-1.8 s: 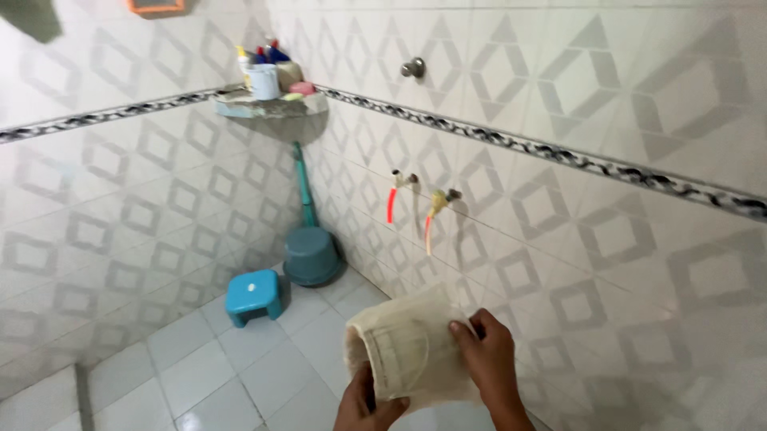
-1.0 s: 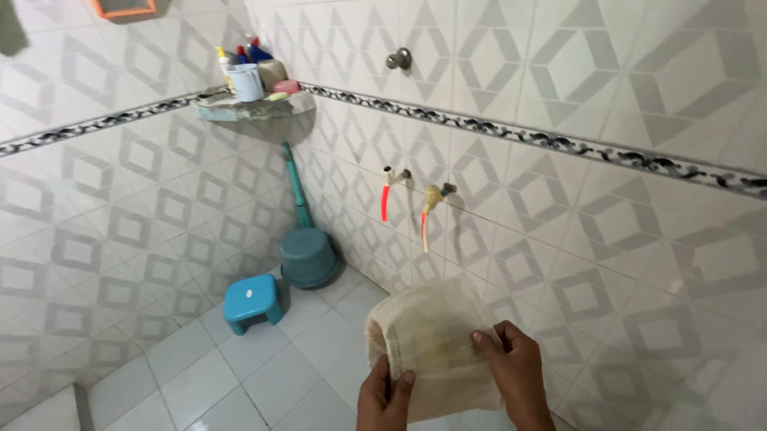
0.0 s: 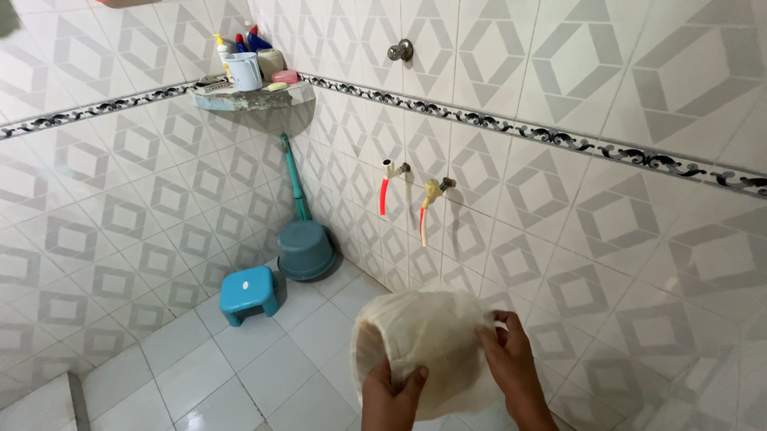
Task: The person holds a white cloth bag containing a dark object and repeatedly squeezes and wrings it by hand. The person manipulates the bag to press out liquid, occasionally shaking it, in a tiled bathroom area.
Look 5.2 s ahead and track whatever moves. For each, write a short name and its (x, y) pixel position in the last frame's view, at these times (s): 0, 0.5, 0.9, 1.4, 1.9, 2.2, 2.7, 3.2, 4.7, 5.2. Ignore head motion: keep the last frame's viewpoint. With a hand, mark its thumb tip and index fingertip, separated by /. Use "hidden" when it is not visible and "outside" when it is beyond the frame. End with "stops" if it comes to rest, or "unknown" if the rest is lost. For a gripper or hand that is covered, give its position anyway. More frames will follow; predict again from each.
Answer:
white cloth bag wrapped around a container: (427, 351) (427, 365) (438, 350) (443, 360) (418, 354) (423, 356) (427, 360) (433, 360) (416, 341) (431, 329)
left hand: (424, 369)/(414, 354) (401, 355)/(394, 352) (432, 375)/(424, 357) (435, 373)/(419, 342) (396, 364)/(386, 354) (399, 362)/(390, 352) (409, 368)/(398, 350) (422, 372)/(412, 345) (424, 381)/(415, 349) (446, 397)/(444, 371)
right hand: (478, 326)/(485, 322) (472, 329)/(480, 331) (492, 325)/(494, 321) (483, 323)/(485, 325) (464, 332)/(467, 319) (472, 331)/(470, 327) (478, 328)/(479, 321) (497, 326)/(503, 305) (475, 317)/(472, 317) (440, 339)/(458, 315)

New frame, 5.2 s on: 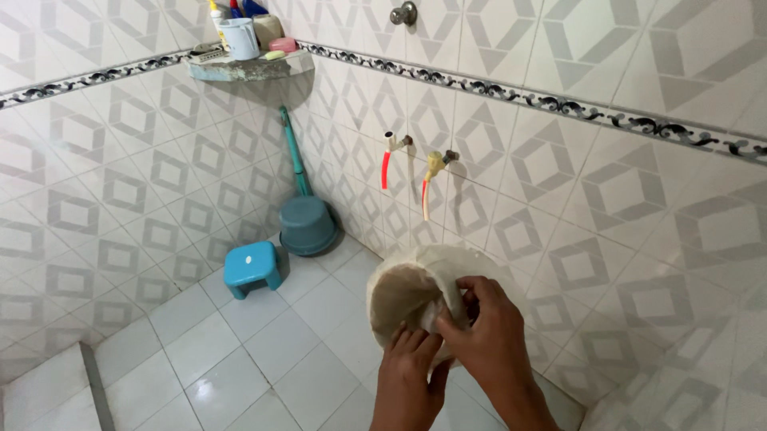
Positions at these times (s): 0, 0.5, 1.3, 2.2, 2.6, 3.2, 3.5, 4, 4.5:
white cloth bag wrapped around a container: (429, 299) (418, 311) (415, 317) (428, 321) (426, 303) (410, 257) (422, 277) (421, 278) (433, 275)
left hand: (445, 365)/(442, 340) (389, 316)/(385, 324) (393, 341)/(368, 305) (418, 344)/(401, 311) (407, 334)/(390, 300) (395, 278)/(378, 251) (403, 305)/(389, 274) (420, 316)/(414, 286) (425, 334)/(425, 304)
right hand: (438, 309)/(456, 285) (387, 371)/(402, 321) (467, 297)/(478, 269) (468, 303)/(471, 290) (438, 304)/(437, 279) (470, 279)/(473, 269) (494, 259)/(495, 224) (487, 259)/(491, 247) (431, 293)/(452, 280)

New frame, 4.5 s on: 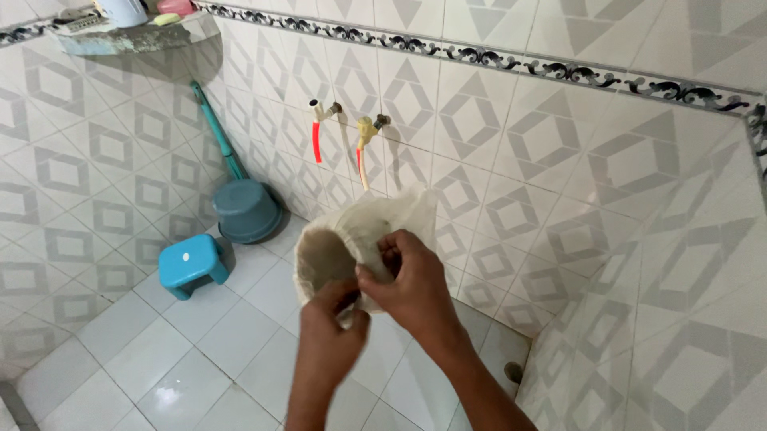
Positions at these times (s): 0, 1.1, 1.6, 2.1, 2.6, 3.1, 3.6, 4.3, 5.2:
white cloth bag wrapped around a container: (362, 249) (356, 271) (341, 269) (345, 275) (359, 279) (365, 280) (359, 267) (361, 257) (375, 226)
left hand: (362, 309)/(359, 280) (339, 290)/(323, 271) (331, 288)/(316, 273) (332, 291)/(319, 273) (337, 286)/(327, 277) (340, 289)/(331, 276) (340, 286)/(331, 268) (340, 285)/(329, 267) (343, 238)/(345, 255)
right hand: (360, 268)/(381, 252) (359, 275)/(359, 238) (358, 274)/(357, 236) (349, 278)/(349, 242) (349, 279)/(349, 245) (362, 270)/(365, 235) (368, 261)/(366, 227) (414, 237)/(422, 219) (362, 293)/(376, 254)

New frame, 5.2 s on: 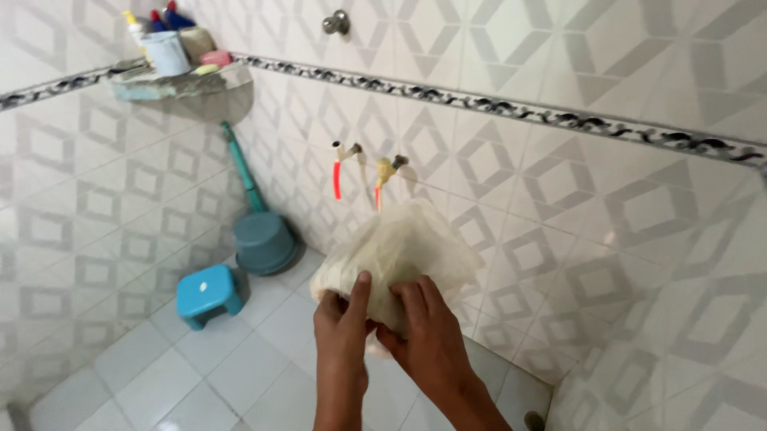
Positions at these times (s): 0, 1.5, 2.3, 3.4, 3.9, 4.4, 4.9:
white cloth bag wrapped around a container: (395, 263) (370, 254) (371, 284) (398, 282) (374, 276) (385, 269) (370, 267)
left hand: (365, 274)/(365, 291) (359, 269)/(352, 250) (353, 285)/(349, 270) (381, 287)/(374, 272) (401, 314)/(392, 283) (363, 290)/(373, 282) (339, 292)/(341, 283)
right hand: (380, 330)/(395, 292) (384, 254)/(377, 223) (403, 260)/(405, 226) (395, 284)/(398, 246) (403, 271)/(425, 245) (386, 311)/(407, 280) (368, 345)/(377, 305)

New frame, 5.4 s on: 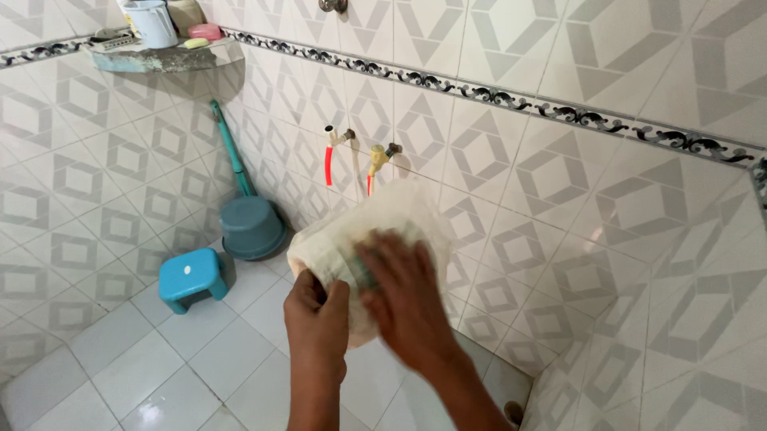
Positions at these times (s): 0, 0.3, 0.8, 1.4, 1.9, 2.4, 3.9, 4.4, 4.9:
white cloth bag wrapped around a container: (366, 257) (366, 283) (374, 297) (374, 300) (372, 290) (370, 285) (378, 278) (380, 273) (373, 297)
left hand: (341, 281)/(339, 264) (345, 287)/(343, 279) (352, 295)/(349, 294) (356, 295)/(359, 296) (352, 290)/(351, 278) (353, 297)/(350, 281) (360, 302)/(345, 282) (387, 334)/(396, 319) (375, 313)/(345, 265)
right hand: (372, 290)/(368, 248) (432, 258)/(434, 230) (440, 266)/(444, 249) (443, 259)/(444, 240) (450, 259)/(453, 248) (437, 260)/(443, 248) (442, 258)/(439, 245) (403, 278)/(416, 268) (396, 302)/(394, 273)

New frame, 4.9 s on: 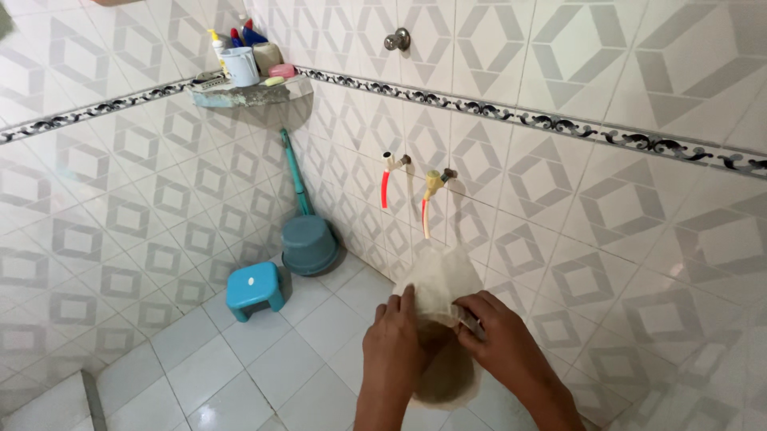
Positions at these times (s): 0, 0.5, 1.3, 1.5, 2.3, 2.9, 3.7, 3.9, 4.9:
white cloth bag wrapped around a container: (436, 321) (438, 323) (439, 327) (435, 318) (436, 322) (401, 305) (387, 303) (402, 316) (416, 322)
left hand: (438, 337)/(409, 288) (417, 340)/(412, 321) (418, 342)/(406, 327) (431, 347)/(416, 322) (426, 347)/(409, 315) (393, 336)/(385, 334) (355, 302)/(346, 288) (373, 320)/(360, 305) (387, 332)/(376, 309)
right hand: (460, 327)/(457, 299) (462, 373)/(447, 362) (440, 367)/(438, 361) (436, 360)/(435, 356) (429, 360)/(436, 361) (419, 368)/(434, 373) (430, 368)/(416, 354) (425, 364)/(404, 343) (402, 349)/(392, 344)

